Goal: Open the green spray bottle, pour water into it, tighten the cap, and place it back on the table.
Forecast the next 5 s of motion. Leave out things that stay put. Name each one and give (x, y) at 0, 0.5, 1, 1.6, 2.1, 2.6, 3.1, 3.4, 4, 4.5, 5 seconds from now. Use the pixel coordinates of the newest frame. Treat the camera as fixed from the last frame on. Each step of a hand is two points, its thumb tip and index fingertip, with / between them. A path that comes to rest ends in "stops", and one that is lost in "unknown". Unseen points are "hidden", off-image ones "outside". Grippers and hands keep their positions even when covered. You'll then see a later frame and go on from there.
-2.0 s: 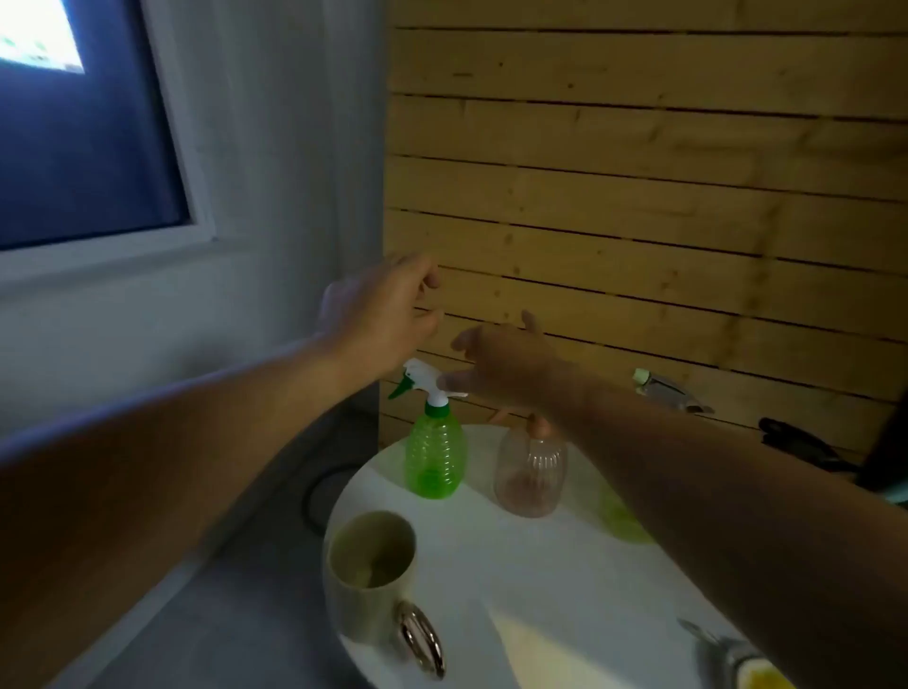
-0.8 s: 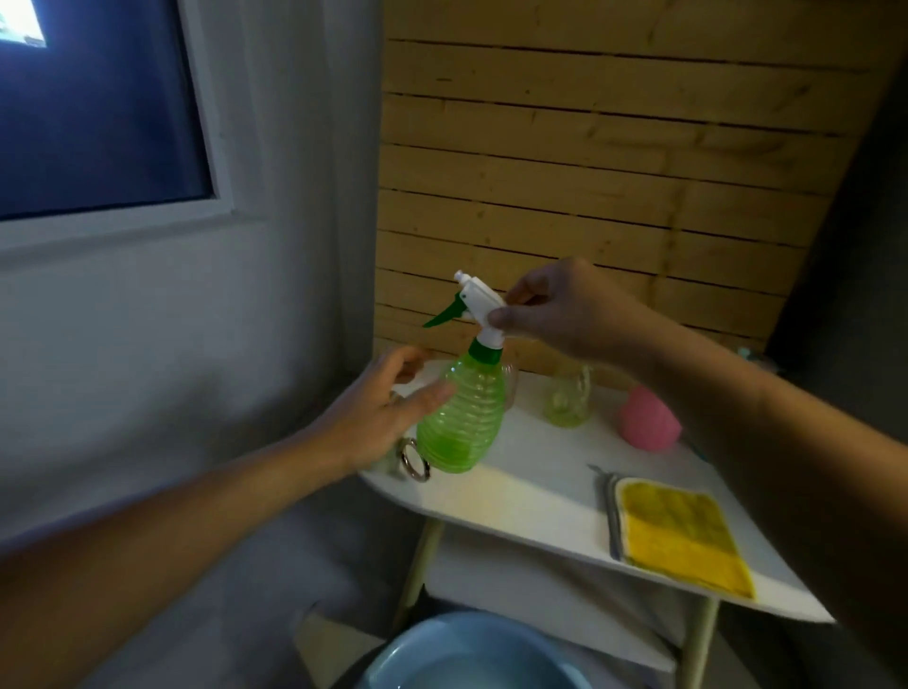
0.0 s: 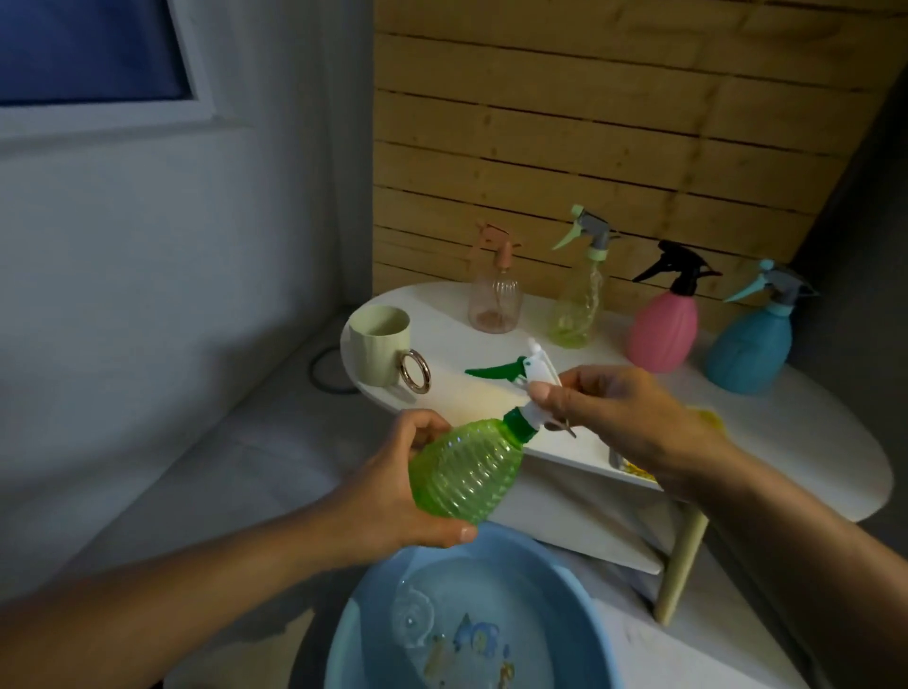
green ribbed bottle: (465, 470) (460, 467) (464, 469) (464, 464) (434, 482) (425, 477) (448, 507) (434, 507) (406, 540) (410, 536) (411, 545)
white and green spray head: (536, 378) (576, 407) (566, 395) (560, 389) (617, 363) (605, 379) (573, 391) stops
cream mug with gold ring handle: (380, 345) (380, 345) (380, 345) (380, 345) (380, 345) (380, 345) (380, 345) (380, 345) (456, 435) (494, 546) (498, 596)
left hand: (472, 533)/(450, 426) (439, 422)/(448, 424) (450, 438)/(468, 448) (451, 490)/(472, 454) (417, 532)/(434, 455) (423, 533)/(432, 447) (443, 561)/(449, 470) (430, 560)/(436, 472) (395, 593)/(411, 507) (409, 594)/(414, 498) (414, 598)/(418, 508)
right hand: (530, 389)/(540, 412) (535, 444)/(531, 423) (530, 428)/(532, 406) (520, 420)/(527, 380) (600, 362)/(608, 361) (597, 371)/(626, 364) (464, 331)/(472, 336) (393, 339)/(417, 368) (504, 408)/(524, 441) (516, 514)/(535, 541) (506, 593)/(509, 594)

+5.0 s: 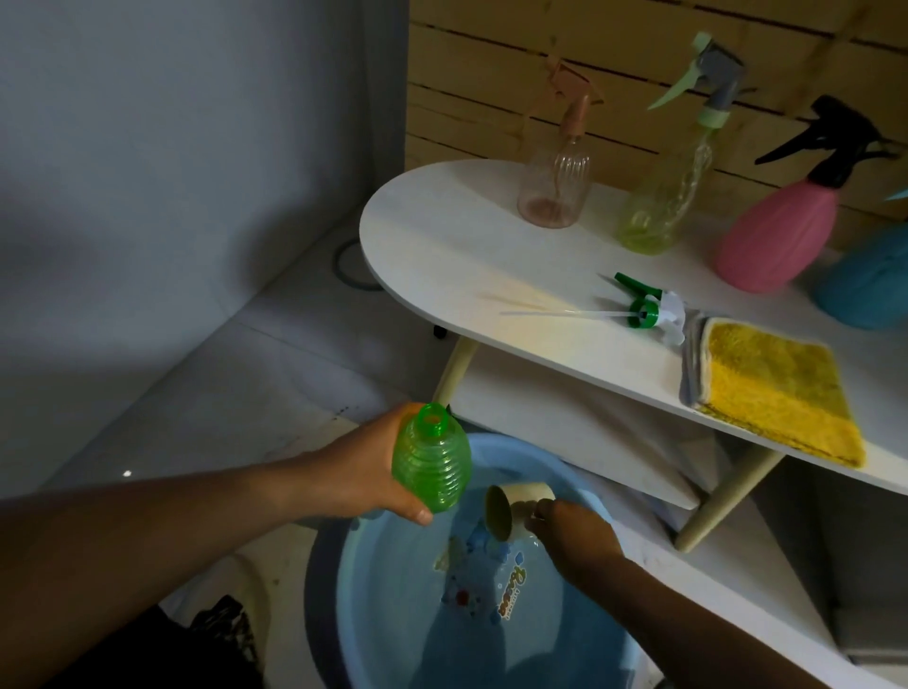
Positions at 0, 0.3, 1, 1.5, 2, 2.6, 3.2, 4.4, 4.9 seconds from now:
green ribbed bottle: (431, 460) (429, 461) (422, 455) (442, 455) (449, 460) (460, 464) (461, 467) (466, 466) (469, 471)
cream mug with gold ring handle: (518, 511) (516, 519) (516, 499) (528, 419) (522, 420) (535, 417) (536, 416) (542, 410) (546, 406)
left hand: (430, 517)/(441, 424) (424, 515)/(437, 426) (412, 511)/(432, 414) (435, 513)/(450, 405) (443, 519)/(456, 413) (454, 521)/(468, 419) (455, 525)/(470, 419) (457, 525)/(473, 420) (460, 529)/(477, 425)
right hand: (528, 513)/(531, 512) (523, 537)/(523, 524) (545, 480)/(565, 504) (581, 397)/(607, 430) (570, 392)/(603, 427) (572, 387)/(615, 425) (570, 388)/(612, 419) (570, 381)/(619, 410) (571, 380)/(623, 405)

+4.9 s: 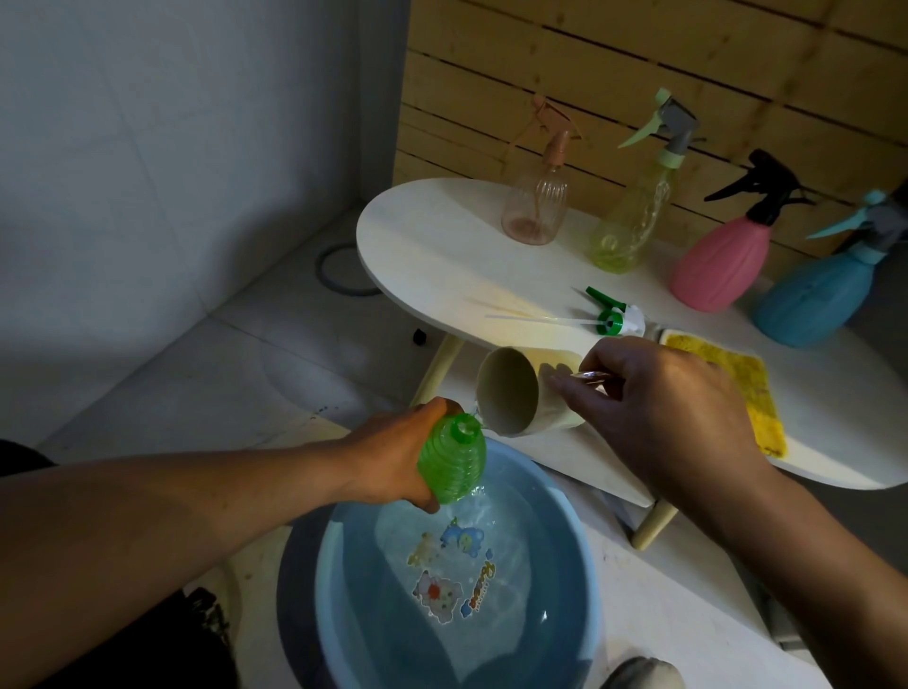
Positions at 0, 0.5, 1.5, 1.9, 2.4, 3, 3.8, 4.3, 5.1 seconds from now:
green ribbed bottle: (453, 457) (457, 459) (466, 461) (457, 461) (423, 474) (429, 472) (430, 465) (453, 461) (459, 466)
cream mug with gold ring handle: (528, 391) (531, 382) (521, 359) (525, 386) (498, 469) (497, 536) (517, 421) (513, 405) (516, 399)
left hand: (442, 511)/(460, 416) (447, 512)/(468, 419) (462, 516)/(478, 426) (442, 510)/(462, 430) (406, 520)/(434, 434) (415, 519)/(444, 432) (416, 513)/(437, 429) (447, 514)/(464, 420) (452, 517)/(468, 423)
right hand: (551, 366)/(592, 390) (554, 369)/(591, 386) (555, 382)/(578, 400) (557, 376)/(588, 392) (510, 441)/(540, 465) (502, 546)/(505, 539) (553, 402)/(575, 426) (551, 385)/(579, 408) (544, 380)/(576, 399)

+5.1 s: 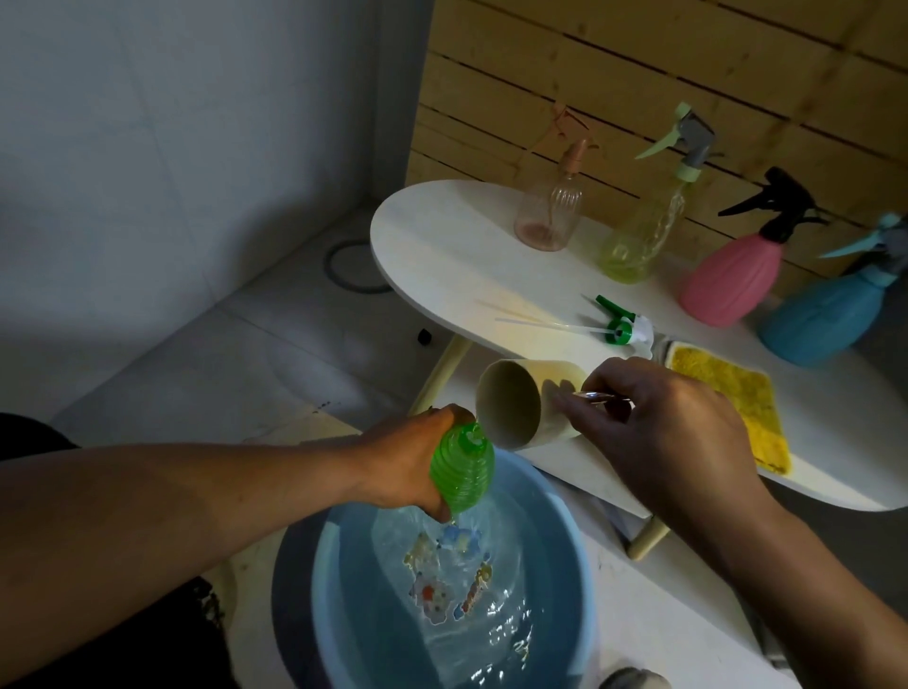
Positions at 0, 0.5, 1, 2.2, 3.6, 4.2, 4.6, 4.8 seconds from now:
green ribbed bottle: (463, 467) (463, 464) (465, 466) (440, 471) (424, 477) (449, 472) (455, 472) (457, 473)
cream mug with gold ring handle: (526, 403) (530, 395) (534, 385) (510, 426) (497, 505) (530, 429) stops
left hand: (454, 517)/(474, 425) (455, 519)/(476, 434) (465, 526)/(483, 431) (430, 520)/(459, 431) (413, 527)/(437, 440) (440, 521)/(459, 436) (448, 525)/(469, 433) (452, 526)/(469, 435)
right hand: (556, 386)/(586, 406) (558, 390)/(585, 403) (564, 393)/(587, 408) (539, 414)/(562, 434) (511, 485)/(535, 508) (562, 408)/(585, 430) (559, 401)/(588, 425) (557, 399)/(581, 418)

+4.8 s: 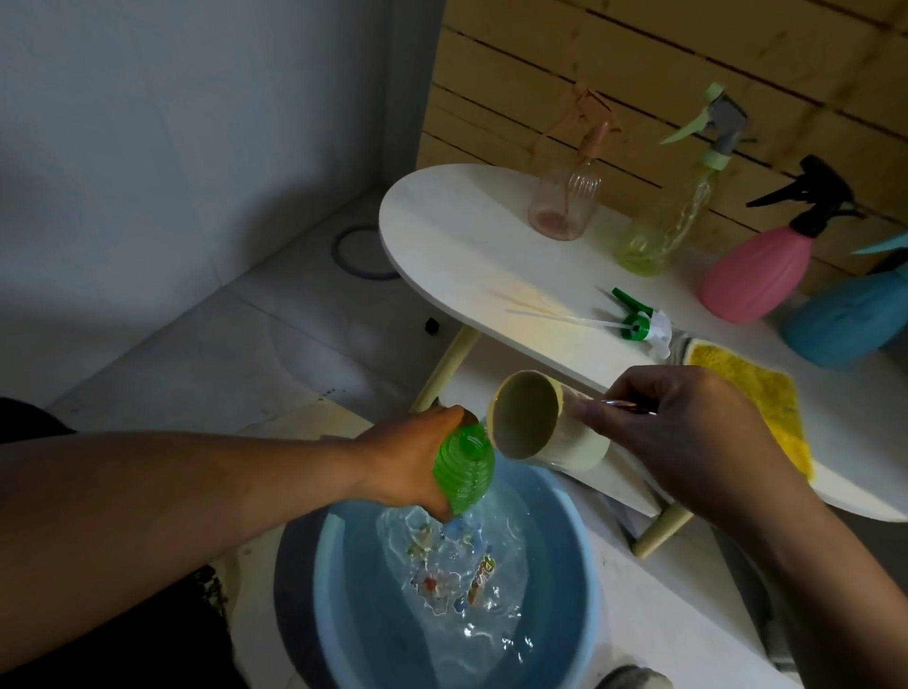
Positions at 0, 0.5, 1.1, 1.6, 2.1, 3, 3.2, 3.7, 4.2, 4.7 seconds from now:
green ribbed bottle: (464, 467) (466, 467) (471, 468) (473, 468) (480, 466) (442, 458) (441, 459) (429, 465) (442, 461) (456, 459)
cream mug with gold ring handle: (545, 420) (549, 414) (556, 404) (555, 390) (540, 381) (502, 515) (508, 532) (504, 511) (531, 429) (524, 405)
left hand: (457, 522)/(477, 429) (461, 519)/(481, 425) (460, 518)/(481, 437) (468, 528)/(484, 431) (472, 514)/(490, 430) (436, 505)/(451, 425) (430, 508)/(449, 426) (423, 518)/(439, 431) (436, 515)/(450, 426) (451, 513)/(462, 423)
right hand: (573, 397)/(597, 417) (573, 387)/(606, 419) (573, 380)/(611, 404) (575, 396)/(609, 417) (579, 414)/(593, 436) (520, 508)/(527, 516) (511, 545)/(513, 539) (513, 496)/(536, 511) (568, 414)/(592, 438) (554, 387)/(587, 416)

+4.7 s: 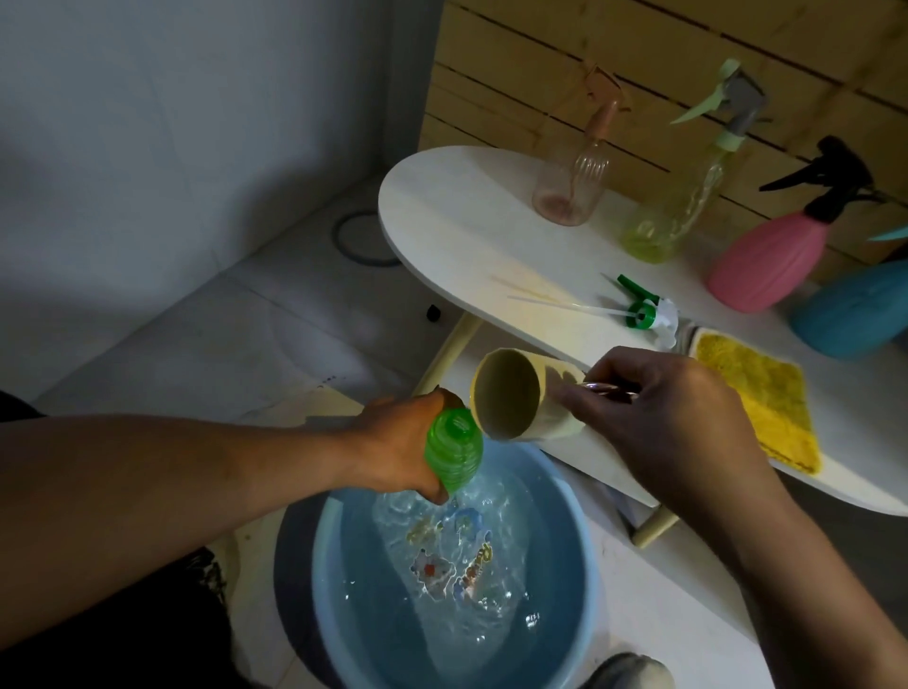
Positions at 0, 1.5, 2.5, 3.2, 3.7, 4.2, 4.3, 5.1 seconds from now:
green ribbed bottle: (454, 449) (457, 452) (466, 441) (507, 395) (468, 341) (468, 348) (469, 347) (473, 338)
cream mug with gold ring handle: (524, 395) (544, 400) (558, 378) (519, 178) (421, 173) (419, 185) stops
left hand: (449, 503)/(461, 412) (454, 506)/(468, 413) (465, 497)/(479, 408) (510, 456)/(521, 351) (477, 395)/(481, 302) (473, 403)/(480, 311) (475, 404)/(482, 309) (480, 395)/(488, 298)
right hand: (554, 376)/(588, 406) (565, 374)/(604, 397) (581, 389)/(615, 399) (588, 204)/(573, 229) (480, 186)/(478, 209) (475, 194)/(473, 224) (473, 192)/(473, 224) (638, 288)/(677, 327)

